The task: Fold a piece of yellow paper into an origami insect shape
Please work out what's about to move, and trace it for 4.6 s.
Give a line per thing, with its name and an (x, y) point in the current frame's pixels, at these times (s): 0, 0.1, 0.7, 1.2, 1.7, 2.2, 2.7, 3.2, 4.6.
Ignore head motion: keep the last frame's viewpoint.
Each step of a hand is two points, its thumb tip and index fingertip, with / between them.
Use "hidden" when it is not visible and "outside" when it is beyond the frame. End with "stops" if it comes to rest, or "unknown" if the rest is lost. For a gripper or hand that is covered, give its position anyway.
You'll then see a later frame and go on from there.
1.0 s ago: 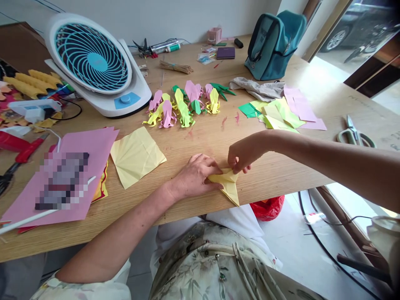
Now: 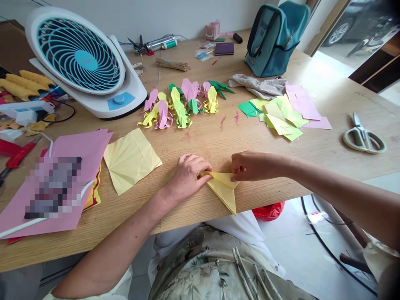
left hand: (212, 176)/(210, 174) (210, 176)/(208, 174) (203, 176)/(203, 177) (202, 174)/(201, 176) (202, 174)/(200, 176) (200, 172)/(199, 175) (198, 173)/(197, 176) (193, 175)/(200, 174) (203, 196)/(213, 188)

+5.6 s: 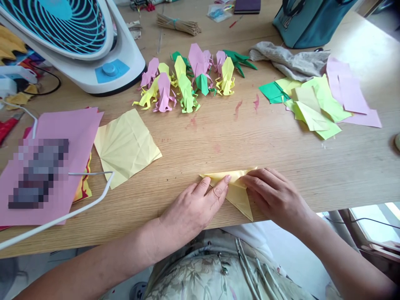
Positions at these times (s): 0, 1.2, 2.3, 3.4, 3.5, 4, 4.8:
folded yellow origami paper: (236, 188) (233, 187) (233, 187) (229, 185) stops
left hand: (209, 199)/(227, 186) (203, 178)/(206, 175) (203, 175)/(201, 180) (196, 175)/(199, 179) (193, 174)/(199, 177) (202, 176)/(203, 177) (202, 174)/(202, 176)
right hand: (253, 187)/(239, 185) (254, 204)/(243, 190) (255, 205)/(242, 189) (237, 211)/(234, 186) (237, 211)/(234, 187) (237, 210)/(233, 185) (229, 209)/(225, 185)

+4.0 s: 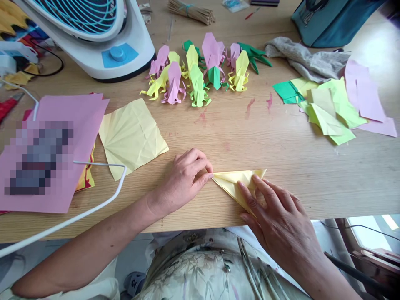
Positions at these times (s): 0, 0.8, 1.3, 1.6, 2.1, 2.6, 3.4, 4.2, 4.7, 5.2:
left hand: (210, 173)/(211, 175) (210, 171)/(210, 173) (209, 170)/(208, 172) (209, 170)/(209, 172) (204, 188)/(216, 179) (203, 191)/(213, 175) stops
right hand: (244, 210)/(241, 185) (236, 209)/(233, 184) (233, 212)/(232, 185) (233, 209)/(227, 185) (231, 205)/(225, 179) (230, 201)/(222, 177) (228, 200)/(221, 176) (229, 199)/(221, 176) (229, 200)/(222, 175) (214, 208)/(214, 183)

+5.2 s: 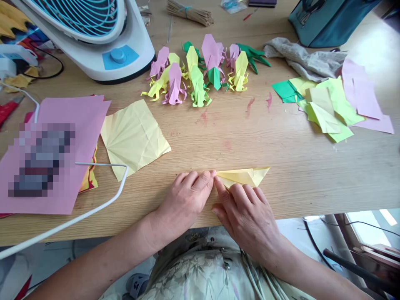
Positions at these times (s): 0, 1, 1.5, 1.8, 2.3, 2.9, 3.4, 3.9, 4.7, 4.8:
folded yellow origami paper: (241, 178) (241, 176) (243, 176) (243, 176) (242, 177) (244, 177) (246, 181) stops
left hand: (204, 189)/(215, 173) (200, 190)/(215, 172) (209, 189)/(223, 173) (211, 189)/(222, 174) (209, 189)/(228, 174) (217, 193)/(232, 177) (229, 212)/(237, 177) (230, 216)/(237, 178) (238, 224)/(235, 176) (240, 226)/(235, 176)
right hand: (218, 206)/(217, 182) (222, 200)/(225, 174) (222, 199)/(225, 175) (225, 201)/(225, 176) (238, 200)/(239, 178) (239, 201)/(237, 179) (264, 171)/(258, 162) (245, 165)/(250, 165) (255, 170)/(257, 167) (258, 169)/(260, 167)

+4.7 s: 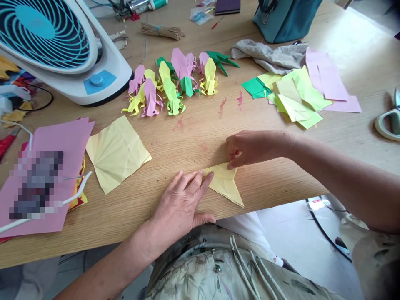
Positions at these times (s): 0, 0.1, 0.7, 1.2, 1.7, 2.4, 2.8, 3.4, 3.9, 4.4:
folded yellow origami paper: (224, 181) (224, 181) (225, 179) (228, 175) (227, 172) (226, 172) (219, 176) (221, 174) (224, 173) (228, 177)
left hand: (218, 221)/(212, 175) (219, 222)/(212, 175) (220, 224)/(211, 177) (201, 208)/(216, 183) (204, 206)/(213, 179) (204, 204)/(212, 177) (204, 202)/(214, 177) (211, 197)/(218, 176) (223, 197)/(228, 174) (226, 202)/(229, 174)
right hand: (230, 167)/(234, 164) (234, 165)/(236, 163) (234, 158)/(230, 153) (186, 209)/(194, 172) (194, 207)/(204, 171) (206, 207)/(208, 175) (215, 206)/(219, 175) (220, 208)/(223, 183) (228, 206)/(226, 189) (226, 152)/(230, 155)

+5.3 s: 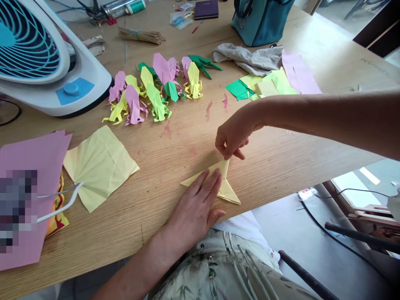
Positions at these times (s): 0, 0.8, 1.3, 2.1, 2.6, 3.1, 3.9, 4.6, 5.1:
folded yellow origami paper: (219, 178) (219, 170) (221, 170) (212, 175) (220, 173) (219, 169) (209, 189) (211, 186) (208, 186)
left hand: (226, 211)/(222, 178) (221, 205)/(233, 177) unknown
right hand: (225, 167)/(230, 159) (195, 212)/(192, 182) (185, 222)/(181, 188) (197, 204)/(196, 169) (179, 221)/(178, 181) (184, 214)/(182, 177) (215, 224)/(207, 200) (219, 221)/(214, 193) (212, 228)/(210, 192)

